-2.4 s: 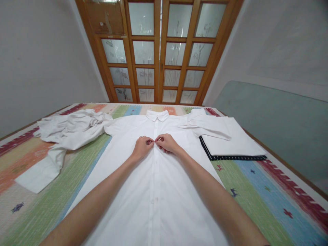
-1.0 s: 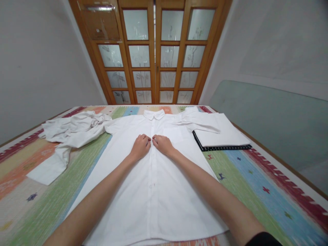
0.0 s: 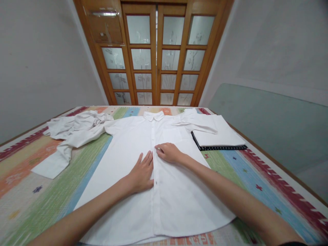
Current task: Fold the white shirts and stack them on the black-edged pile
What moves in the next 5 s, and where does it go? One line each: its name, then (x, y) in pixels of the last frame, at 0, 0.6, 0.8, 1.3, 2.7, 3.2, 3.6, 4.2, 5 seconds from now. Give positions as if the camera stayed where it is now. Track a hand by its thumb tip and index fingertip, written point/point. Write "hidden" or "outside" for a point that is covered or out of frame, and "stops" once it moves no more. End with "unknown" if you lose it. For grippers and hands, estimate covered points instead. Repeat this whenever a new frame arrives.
left hand: (156, 180)/(159, 159) (152, 156)/(152, 158) (152, 157)/(153, 158) (153, 158)/(152, 161) (154, 157)/(153, 161) (154, 155)/(152, 160) (155, 154)/(155, 157) (156, 156)/(152, 158) (154, 157)/(153, 160)
right hand: (157, 152)/(155, 151) (149, 152)/(157, 157) (154, 158)/(158, 159) (157, 157)/(158, 158) (156, 157)/(155, 157) (156, 157)/(156, 157) (154, 157)/(155, 157) (156, 155)/(155, 157) (157, 155)/(155, 157)

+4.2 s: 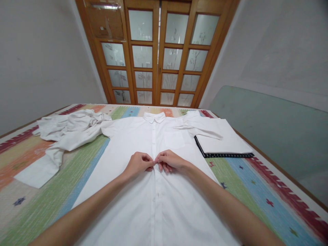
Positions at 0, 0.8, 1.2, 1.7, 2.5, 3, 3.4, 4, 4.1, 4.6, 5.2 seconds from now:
left hand: (157, 163)/(153, 165) (155, 164)/(153, 167) (155, 164)/(153, 167) (154, 165)/(153, 168) (156, 164)/(153, 165) (156, 166)/(151, 168) (154, 167)/(151, 168) (154, 162)/(154, 165) (154, 163)/(154, 166) (152, 163)/(152, 167) (151, 169)/(152, 170)

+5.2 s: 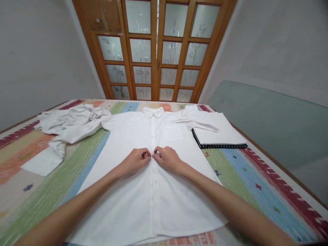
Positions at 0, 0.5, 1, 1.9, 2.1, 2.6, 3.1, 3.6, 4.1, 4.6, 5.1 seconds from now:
left hand: (150, 158)/(151, 160) (146, 178)/(152, 174) (150, 196)/(156, 175) (150, 195)/(155, 179) (150, 190)/(154, 185) (153, 185)/(153, 187) (156, 187)/(154, 191) (156, 187)/(154, 190) (156, 187)/(154, 190) (155, 185)/(155, 189) (157, 187)/(154, 192)
right hand: (153, 155)/(154, 154) (156, 155)/(154, 154) (158, 184)/(155, 173) (155, 195)/(156, 192) (162, 192)/(158, 183) (162, 185)/(161, 186) (162, 186)/(158, 187) (160, 186)/(157, 186) (158, 188)/(157, 188) (157, 185)/(157, 189) (160, 182)/(155, 189)

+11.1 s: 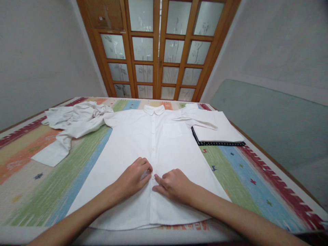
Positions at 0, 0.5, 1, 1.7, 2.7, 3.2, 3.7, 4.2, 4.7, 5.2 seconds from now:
left hand: (150, 174)/(152, 175) (152, 177)/(159, 163) (142, 178)/(149, 162) (145, 160)/(145, 145) (159, 137)/(159, 130) (156, 132)/(156, 127) (158, 134)/(155, 125) (161, 129)/(155, 121) (156, 127)/(153, 121) (136, 122)/(133, 120)
right hand: (154, 189)/(155, 179) (162, 219)/(167, 219) (160, 206)/(153, 177) (172, 173)/(166, 159) (178, 173)/(173, 157) unknown

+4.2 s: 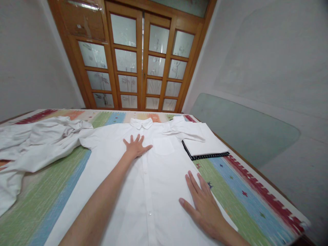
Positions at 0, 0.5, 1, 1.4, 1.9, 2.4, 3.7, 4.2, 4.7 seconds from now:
left hand: (152, 145)/(144, 137) (146, 144)/(142, 137) (123, 140)/(119, 137) (122, 140)/(115, 135) (132, 137)/(129, 134) (145, 146)/(145, 140) (120, 129)/(129, 129) (118, 136)/(115, 129) (108, 137)/(108, 133)
right hand: (182, 200)/(186, 175) (185, 201)/(190, 177) (147, 155)/(148, 144) (144, 151)/(144, 142) (144, 149)/(144, 142) (156, 143)/(153, 139) (129, 138)/(129, 138) (141, 150)/(140, 148) (170, 142)/(166, 134)

